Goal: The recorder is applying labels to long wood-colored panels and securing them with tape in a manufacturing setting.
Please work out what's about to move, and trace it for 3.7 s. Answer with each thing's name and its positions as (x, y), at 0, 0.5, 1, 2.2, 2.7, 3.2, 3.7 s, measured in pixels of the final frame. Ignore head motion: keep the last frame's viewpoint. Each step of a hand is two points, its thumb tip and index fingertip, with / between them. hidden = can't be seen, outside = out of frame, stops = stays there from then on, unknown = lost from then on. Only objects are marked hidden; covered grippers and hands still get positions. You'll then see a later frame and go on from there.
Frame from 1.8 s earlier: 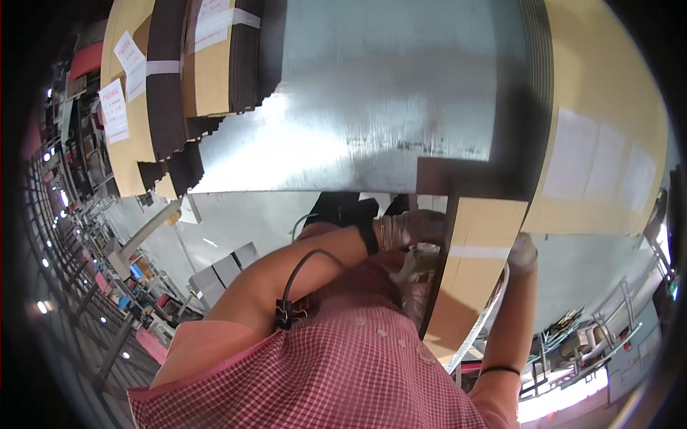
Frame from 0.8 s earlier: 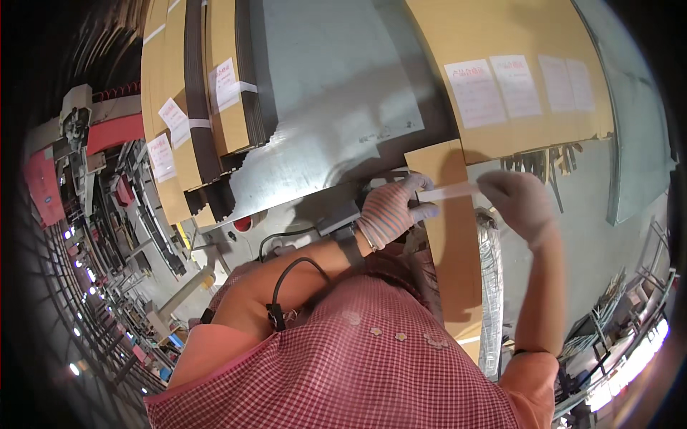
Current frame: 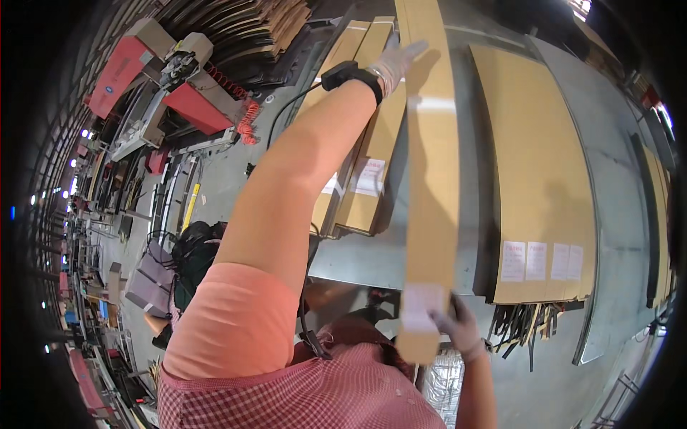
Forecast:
white tape roll: hidden hidden hidden hidden (516, 327) (525, 311) (485, 314)
bundle of long tan panels: (432, 161) (386, 103) (373, 107) stops
bundle of long tan panels: (511, 156) (511, 156) (511, 156) (516, 207) (516, 225) (508, 245) (520, 217)
left hand: (406, 70)/(420, 56) (395, 124)/(388, 108) (499, 238)/(484, 243) (506, 281)/(493, 297) (494, 346)/(487, 341) (477, 324)/(482, 318) (478, 316)/(477, 310)
right hand: (435, 317)/(443, 295) (512, 340)/(512, 336) (503, 349)/(501, 345) (520, 308)/(516, 301) (516, 344)/(512, 324) (512, 308)/(501, 304) (489, 325)/(517, 293)

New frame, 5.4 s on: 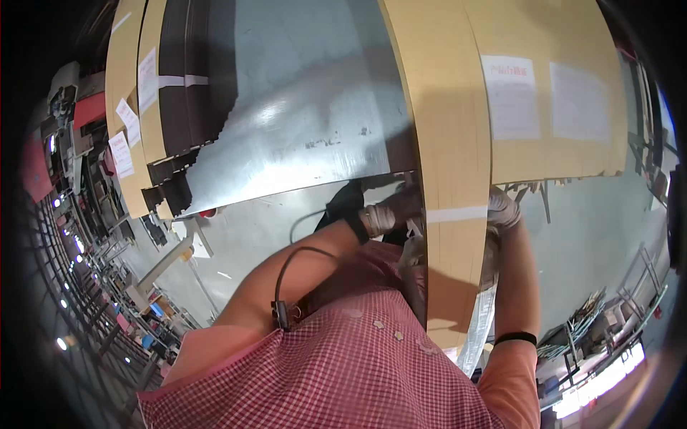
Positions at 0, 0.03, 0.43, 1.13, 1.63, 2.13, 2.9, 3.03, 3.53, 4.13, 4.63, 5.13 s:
white tape roll: hidden hidden (385, 197) hidden hidden (519, 203) (427, 237) (445, 238) (433, 229) (422, 220) hidden hidden
bundle of long tan panels: (453, 156) (453, 156) (455, 151) (462, 167) (453, 219) (458, 250) (452, 218) (451, 230) (462, 252) outside (210, 30) (210, 30)
bundle of long tan panels: (499, 32) (499, 32) (499, 32) (499, 32) (499, 32) (499, 32) (499, 32) (499, 32) (499, 32) (499, 32) (499, 32) outside
left hand: (428, 208)/(437, 194) (430, 211)/(440, 195) (387, 195)/(391, 198) (436, 233)/(431, 206) (438, 283)/(432, 242) (400, 214)/(404, 217) (407, 228)/(411, 220) (437, 241)/(437, 213) (440, 220)/(422, 187) (388, 29)/(371, 12) (386, 45)/(357, 15) (453, 95)/(441, 85)
right hand: (479, 195)/(464, 187) (478, 192)/(461, 186) (425, 237)/(475, 194) (481, 197)/(484, 188) (476, 294)/(481, 272) (511, 209)/(511, 196) (431, 243)/(477, 200) (434, 240)/(488, 194) (478, 199)/(482, 191) (443, 241)/(444, 209) (503, 224)/(498, 216) (527, 182)/(527, 168)

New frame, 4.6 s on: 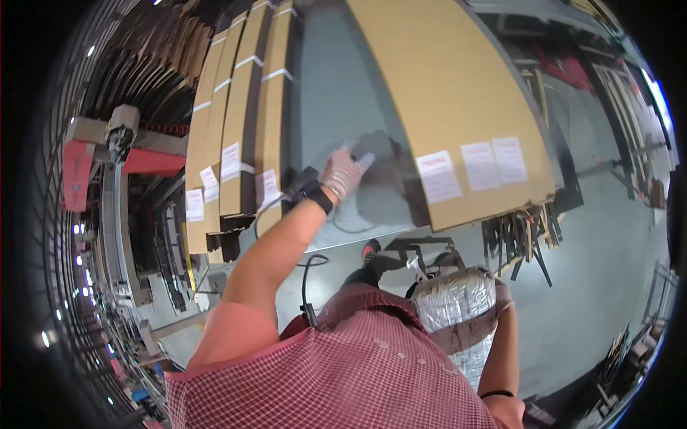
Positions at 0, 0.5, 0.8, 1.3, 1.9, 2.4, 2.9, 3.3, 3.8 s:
white tape roll: hidden hidden hidden hidden (476, 262) (452, 264) (431, 265) hidden hidden
bundle of long tan panels: (410, 86) (402, 84) (415, 96) (423, 140) (437, 169) (447, 194) (438, 173) (441, 174) (442, 179)
left hand: (371, 160)/(356, 142) (417, 187)/(412, 182) (423, 179)/(416, 180) (438, 221)/(438, 228) (446, 286)/(443, 280) (441, 271)/(448, 266) (430, 264)/(427, 263) (450, 269)/(443, 251) (440, 241)/(428, 232)
right hand: (484, 282)/(479, 278) (479, 234)/(485, 227) (461, 211)/(459, 210) (486, 241)/(493, 228) (456, 291)/(454, 273) (477, 249)/(463, 249) (446, 276)/(462, 241) (468, 265)/(470, 260) (486, 275)/(486, 257)

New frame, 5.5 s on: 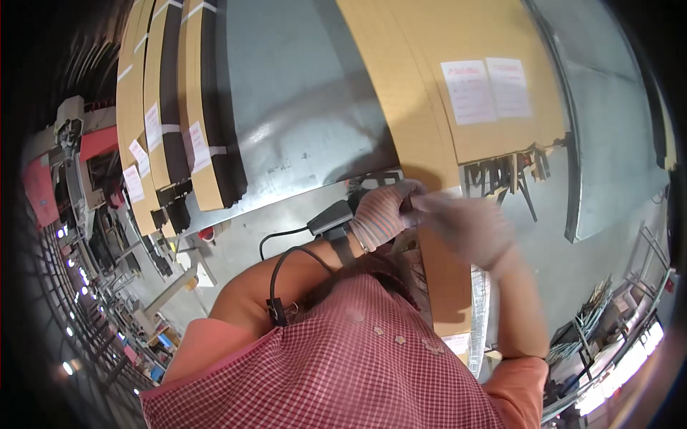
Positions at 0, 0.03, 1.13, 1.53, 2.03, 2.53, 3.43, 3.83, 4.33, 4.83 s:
white tape roll: hidden hidden (445, 246) (422, 231) (397, 216) (483, 199) (389, 208) hidden hidden hidden
bundle of long tan panels: (424, 145) (425, 148) (439, 231) (452, 230) (435, 218) (447, 240) (241, 18) (218, 47) stops
bundle of long tan panels: (449, 34) (449, 34) (449, 34) (449, 34) (449, 34) (449, 34) (449, 34) (449, 34) outside (428, 8)
left hand: (425, 221)/(422, 198) (425, 218)/(420, 195) (405, 260)/(406, 256) (424, 209)/(430, 195) (393, 215)/(393, 209) (423, 212)/(418, 190) (312, 31)/(295, 20) (356, 61)/(339, 50) (436, 102)/(420, 99) (442, 101)/(423, 106)
right hand: (424, 230)/(427, 207) (441, 214)/(442, 203) (446, 259)/(447, 242) (468, 193)/(459, 181) (422, 222)/(455, 180) (459, 195)/(456, 186) (405, 225)/(403, 201) (491, 215)/(487, 210) (508, 197)/(517, 185) (478, 155)/(478, 147)

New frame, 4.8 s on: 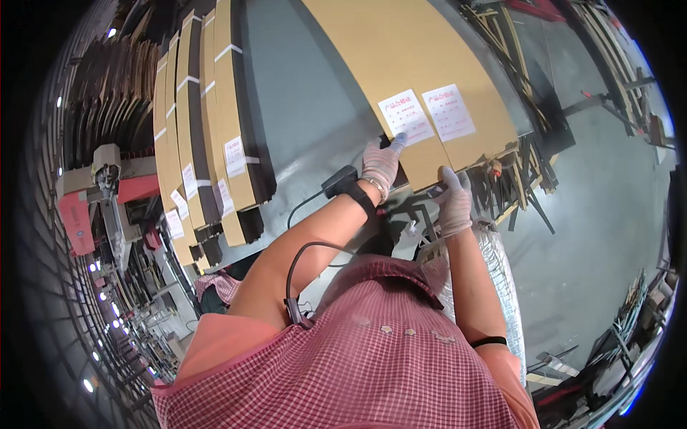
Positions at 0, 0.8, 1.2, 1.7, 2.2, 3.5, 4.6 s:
white tape roll: hidden hidden (450, 254) (485, 207) (438, 226) (438, 253) hidden
bundle of long tan panels: (374, 64) (413, 132) (406, 137) (424, 145) (405, 126) (423, 157) hidden
left hand: (404, 140)/(395, 147) (446, 219)/(449, 219) (430, 277)/(428, 273) (438, 222)/(449, 220) (430, 232)/(429, 225) (432, 265)/(427, 266) (399, 175)/(414, 172)
right hand: (447, 179)/(449, 172) (476, 233)/(478, 217) (450, 275)/(439, 257) (473, 205)/(473, 195) (437, 238)/(454, 187) (438, 274)/(437, 262) (418, 219)/(441, 174)

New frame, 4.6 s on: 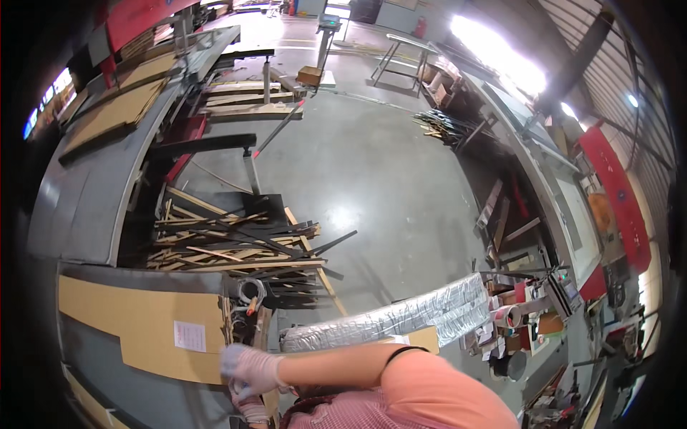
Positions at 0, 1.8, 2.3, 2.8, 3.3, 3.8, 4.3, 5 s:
left hand: (231, 384)/(235, 372) (557, 291)/(557, 276) (628, 198)/(634, 207) (591, 161)/(595, 160) (581, 163)/(582, 161) (591, 185)/(588, 184) (599, 213)/(597, 215) (601, 223)/(599, 227)
right hand: (251, 392)/(221, 367) (551, 329)/(552, 326) (558, 262)/(556, 261) (525, 248)/(521, 250) (478, 267)/(472, 270) (471, 281)/(466, 283) (473, 301)/(466, 302) (474, 293)/(465, 296)

